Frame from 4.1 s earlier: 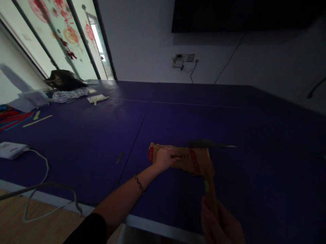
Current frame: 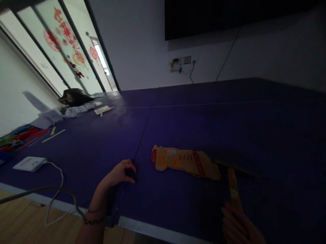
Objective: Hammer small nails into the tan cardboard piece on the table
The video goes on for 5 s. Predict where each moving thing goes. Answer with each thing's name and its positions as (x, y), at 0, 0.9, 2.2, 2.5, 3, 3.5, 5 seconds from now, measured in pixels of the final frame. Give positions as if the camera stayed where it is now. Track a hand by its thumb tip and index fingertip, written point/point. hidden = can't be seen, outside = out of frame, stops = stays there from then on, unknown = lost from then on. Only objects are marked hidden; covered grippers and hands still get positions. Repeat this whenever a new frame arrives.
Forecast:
small metal nail: hidden (147, 158) (178, 158) stops
left hand: (134, 183)/(135, 174) (147, 155)/(151, 155) (177, 159)/(178, 161) stops
right hand: (231, 226)/(231, 211) (231, 211)/(232, 219) (233, 214)/(232, 221) (231, 213)/(231, 222) (231, 215)/(228, 218) (232, 216)/(232, 222) (232, 222)/(228, 212)

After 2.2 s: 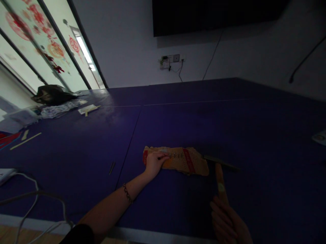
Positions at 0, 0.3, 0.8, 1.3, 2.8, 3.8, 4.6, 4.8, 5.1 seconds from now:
small metal nail: (169, 156) (169, 156) (170, 156) (170, 156) (169, 155) (167, 150) stops
left hand: (169, 158)/(169, 159) (169, 158)/(170, 159) (169, 159)/(170, 158) (170, 158)/(171, 158) (170, 159)/(170, 159) (168, 157)/(167, 148) (163, 151)/(163, 150) (166, 152)/(167, 152) (167, 155)/(167, 152)
right hand: (220, 206)/(220, 212) (218, 206)/(219, 213) (219, 207)/(216, 210) (220, 209)/(220, 214) (220, 213)/(216, 204) (219, 212)/(217, 206) (220, 213)/(217, 207) (220, 214)/(216, 206) (218, 209)/(216, 208)

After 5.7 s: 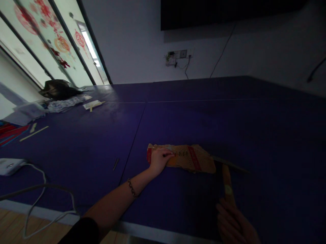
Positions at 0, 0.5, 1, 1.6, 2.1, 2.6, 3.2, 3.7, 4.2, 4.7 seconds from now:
wooden-handled hammer: (227, 183) (227, 183) (227, 183) (227, 183) (227, 182) (193, 167) (181, 168) stops
right hand: (225, 211)/(224, 215) (223, 214)/(220, 205) (223, 209)/(223, 212) (222, 215)/(219, 204) (220, 203)/(223, 215) (198, 200)/(192, 197) (183, 194)/(180, 194) (181, 199)/(179, 196) (182, 199)/(178, 200) (182, 199)/(180, 201)

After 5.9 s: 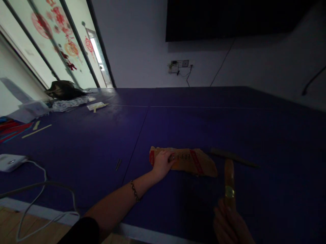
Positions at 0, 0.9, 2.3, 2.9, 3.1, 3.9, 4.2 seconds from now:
wooden-handled hammer: hidden (239, 191) hidden (191, 167) (189, 168) stops
left hand: (175, 162)/(175, 155) (173, 161)/(174, 159) (174, 158)/(175, 161) stops

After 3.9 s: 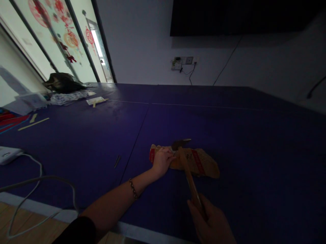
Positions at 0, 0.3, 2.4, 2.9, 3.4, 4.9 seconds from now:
wooden-handled hammer: (187, 170) (189, 169) hidden hidden (244, 191) hidden
left hand: (175, 158)/(176, 161) (175, 158)/(175, 161) (175, 158)/(174, 160) (177, 163)/(174, 146) (180, 165)/(171, 144) (113, 165)/(112, 170)

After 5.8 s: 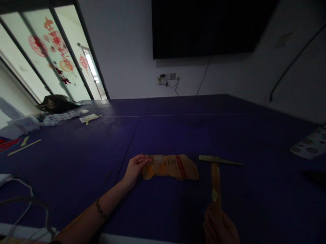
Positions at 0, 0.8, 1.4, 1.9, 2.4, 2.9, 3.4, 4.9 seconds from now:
wooden-handled hammer: (215, 182) (200, 179) (199, 179) (200, 180) (200, 180) (200, 180) (200, 180) (165, 173)
small metal nail: (149, 159) (159, 163) stops
left hand: (149, 160)/(149, 160) (159, 165)/(157, 168) (158, 166)/(157, 169) (158, 165)/(157, 168) (158, 164)/(156, 168) (158, 165)/(157, 168) (158, 166)/(157, 169) (159, 166)/(159, 169)
right hand: (203, 207)/(204, 210) (195, 198)/(198, 211) (194, 197)/(198, 211) (195, 198)/(199, 212) (195, 198)/(199, 213) (195, 198)/(199, 212) (195, 198)/(199, 212) (163, 204)/(165, 213)

